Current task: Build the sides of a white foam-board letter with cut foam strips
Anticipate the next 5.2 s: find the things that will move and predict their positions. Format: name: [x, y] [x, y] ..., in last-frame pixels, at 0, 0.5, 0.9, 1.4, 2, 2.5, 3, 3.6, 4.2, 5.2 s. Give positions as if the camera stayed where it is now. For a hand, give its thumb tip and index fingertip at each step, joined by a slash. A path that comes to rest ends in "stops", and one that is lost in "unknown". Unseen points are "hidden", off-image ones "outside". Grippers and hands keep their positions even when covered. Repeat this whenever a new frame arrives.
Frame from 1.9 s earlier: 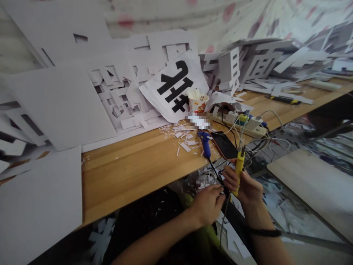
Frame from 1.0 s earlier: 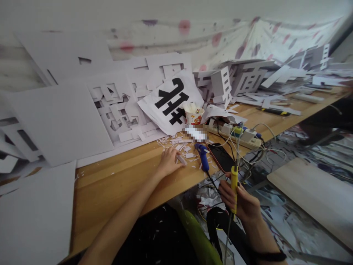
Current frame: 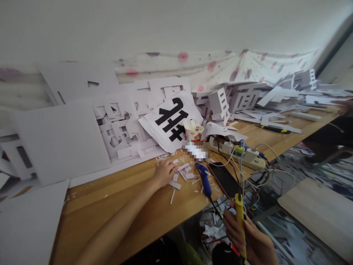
pile of small white foam scraps: [181, 173] [180, 171] [179, 171] [178, 170] [177, 170] [179, 172] [184, 176] [183, 188] [181, 195] hidden
left hand: [176, 166]/[177, 167] [169, 161]/[166, 156] [167, 156]/[165, 152] [160, 152]/[167, 156] [166, 162]/[171, 163] [172, 169]/[177, 170] [184, 168]/[188, 166] [184, 179]/[189, 176] [191, 182]/[191, 174] [167, 179]/[166, 172]

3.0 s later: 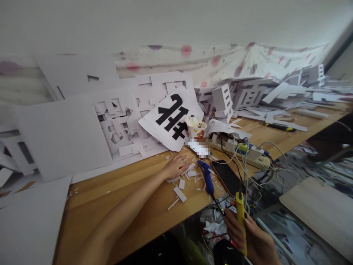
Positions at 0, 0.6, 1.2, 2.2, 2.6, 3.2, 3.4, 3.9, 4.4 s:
yellow utility knife: [241, 216] [239, 219] [239, 218] [248, 216] [244, 217] [253, 217] [248, 217] [244, 216] [243, 223]
pile of small white foam scraps: [186, 174] [185, 185] [184, 191] hidden hidden hidden hidden hidden hidden
left hand: [186, 166]/[190, 164] [186, 177]/[191, 174] [193, 180]/[193, 172] [169, 176]/[168, 169] [176, 180]/[173, 170] [212, 202]/[206, 187] [229, 228]/[227, 210] outside outside
right hand: [244, 221]/[233, 206] [244, 222]/[229, 206] [242, 223]/[228, 205] [250, 221]/[239, 205] [246, 221]/[235, 205] [257, 224]/[243, 206] [251, 221]/[239, 205] [245, 223]/[235, 205] [248, 228]/[235, 206]

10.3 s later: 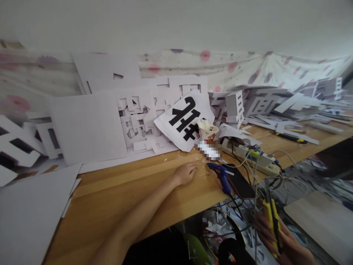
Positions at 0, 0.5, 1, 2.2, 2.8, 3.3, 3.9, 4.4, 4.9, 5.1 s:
right hand: [278, 233]/[265, 210] [278, 230]/[266, 209] [281, 228]/[267, 209] [279, 229]/[265, 207] [277, 227]/[266, 209] stops

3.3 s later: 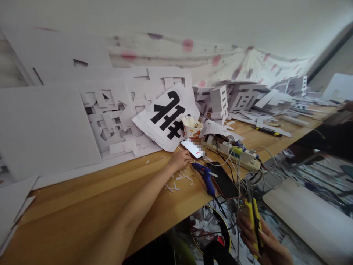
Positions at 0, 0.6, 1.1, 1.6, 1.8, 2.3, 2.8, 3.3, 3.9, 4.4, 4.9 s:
yellow utility knife: [254, 220] [253, 219] [251, 220] [251, 220] [253, 223] [250, 219] [257, 222] [250, 225] [234, 232] [157, 222] [132, 236]
left hand: [190, 159]/[192, 160] [182, 164]/[187, 165] [175, 164]/[180, 161] [177, 180]/[180, 170] [182, 199]/[181, 181] [194, 186]/[192, 174] [242, 263]/[235, 250] [210, 229]/[210, 222] outside/[144, 225] [106, 245]/[105, 217] [113, 261]/[122, 235]
right hand: [258, 232]/[247, 212] [258, 231]/[245, 210] [256, 232]/[245, 209] [256, 232]/[244, 208] [258, 233]/[244, 208] [255, 231]/[244, 207] [263, 237]/[251, 211] [257, 237]/[242, 204] [236, 252]/[232, 207] [154, 241]/[156, 222] [143, 244]/[137, 223]

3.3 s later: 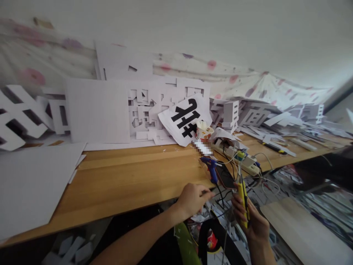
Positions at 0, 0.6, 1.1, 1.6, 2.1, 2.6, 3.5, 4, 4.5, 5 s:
yellow utility knife: [243, 200] [230, 199] [175, 185] [156, 191] [157, 181] [156, 173] [136, 177] [135, 170] [151, 166] [108, 169]
left hand: [213, 196]/[213, 195] [169, 214]/[162, 189] [138, 192]/[137, 176] [144, 201]/[149, 188] [153, 199]/[151, 181] [156, 191]/[151, 173] [136, 189]/[133, 176] [134, 179]/[134, 167] [144, 169]/[149, 160] [86, 174]/[90, 171]
right hand: [247, 205]/[239, 187] [230, 208]/[231, 186] [173, 194]/[173, 187] [162, 198]/[158, 186] [163, 186]/[157, 178] [162, 177]/[157, 169] [141, 181]/[138, 174] [138, 176]/[139, 169] [150, 171]/[154, 164] [110, 176]/[112, 166]

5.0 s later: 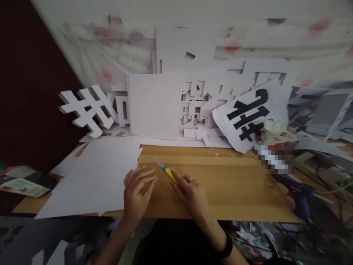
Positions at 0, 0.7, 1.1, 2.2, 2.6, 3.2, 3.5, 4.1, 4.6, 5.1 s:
yellow utility knife: [168, 172] [160, 173] [184, 168] [227, 167] [233, 166] [234, 166] [237, 165] [238, 167] [241, 166] [238, 164]
left hand: [154, 178]/[157, 175] [156, 182]/[162, 167] [180, 177]/[185, 166] [227, 176]/[225, 162] [232, 176]/[231, 162] [234, 176]/[235, 162] [237, 176]/[239, 162] [234, 173]/[236, 163] [232, 174]/[238, 162] [233, 171]/[236, 160]
right hand: [172, 182]/[171, 170] [162, 179]/[162, 170] [185, 176]/[186, 169] [228, 168]/[226, 164] [233, 168]/[232, 164] [236, 170]/[236, 166] [238, 169]/[238, 166] [240, 170]/[237, 167] [244, 169]/[242, 170] [238, 167]/[238, 165]

